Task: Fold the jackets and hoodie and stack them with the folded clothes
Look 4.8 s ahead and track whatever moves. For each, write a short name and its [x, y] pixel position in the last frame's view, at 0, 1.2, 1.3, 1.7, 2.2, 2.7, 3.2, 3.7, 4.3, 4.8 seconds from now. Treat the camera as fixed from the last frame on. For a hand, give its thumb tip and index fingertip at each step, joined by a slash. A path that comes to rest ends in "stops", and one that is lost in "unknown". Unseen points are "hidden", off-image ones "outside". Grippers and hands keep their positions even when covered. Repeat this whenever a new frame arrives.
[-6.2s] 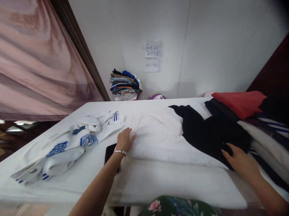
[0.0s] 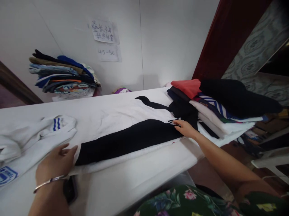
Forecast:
white hoodie with black sleeves and hood: [140, 125] [141, 126] [141, 126] [141, 126] [143, 127] [145, 127] [147, 126] [145, 125] [147, 126] [148, 124]
left hand: [74, 143]/[70, 143] [112, 145]/[109, 139] [112, 146]/[109, 139] [112, 146]/[109, 139] [113, 147]/[110, 139] [115, 146]/[111, 139] unknown
right hand: [174, 127]/[171, 122] [156, 129]/[154, 123] [158, 121]/[156, 118] [158, 108]/[160, 107] [161, 106]/[162, 104] [149, 120]/[147, 116] [149, 143]/[143, 135] [152, 114]/[149, 111] [135, 103]/[136, 102] [136, 99]/[138, 99]

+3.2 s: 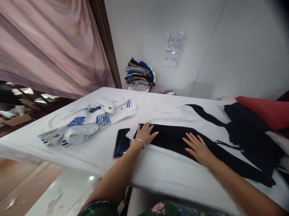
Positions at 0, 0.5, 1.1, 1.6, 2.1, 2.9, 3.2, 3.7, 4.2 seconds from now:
white hoodie with black sleeves and hood: [190, 132] [188, 130] [185, 133] [187, 131] [186, 129] [186, 131] [186, 130] [184, 130] [183, 128]
right hand: [186, 149]/[182, 138] [199, 123]/[196, 119] [181, 106]/[182, 106] [184, 103]/[185, 104] [200, 93]/[202, 92] [182, 115]/[183, 112] [199, 117]/[200, 114] [205, 127]/[204, 123] [218, 139]/[213, 134]

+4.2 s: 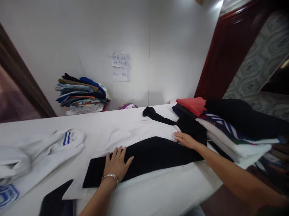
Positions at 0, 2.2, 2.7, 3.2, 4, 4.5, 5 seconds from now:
white hoodie with black sleeves and hood: [149, 142] [152, 139] [149, 142] [152, 143] [151, 142] [156, 147] [160, 149]
left hand: [131, 157]/[125, 147] [129, 158]/[128, 150] [131, 158]/[125, 149] [129, 156]/[124, 150] [110, 130]/[111, 127] [96, 159]/[104, 155] [96, 158]/[103, 154]
right hand: [176, 139]/[173, 135] [204, 128]/[200, 128] [180, 126]/[178, 121] [153, 116]/[156, 117] [157, 108]/[156, 109] [178, 138]/[176, 135] [171, 132]/[171, 133]

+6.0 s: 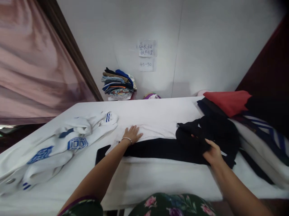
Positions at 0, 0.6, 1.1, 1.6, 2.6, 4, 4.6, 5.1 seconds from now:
white hoodie with black sleeves and hood: [174, 143] [174, 143] [174, 144] [174, 145] [170, 141] stops
left hand: [142, 134]/[140, 128] [166, 137]/[172, 136] [171, 151]/[171, 139] [172, 166]/[163, 163] [150, 138]/[146, 137] [149, 129]/[146, 124] stops
right hand: [205, 139]/[199, 137] [181, 165]/[177, 160] [173, 163]/[180, 167] [184, 153]/[180, 150] [205, 127]/[201, 127] [177, 130]/[175, 126] [221, 123]/[222, 115] [225, 117]/[224, 117]

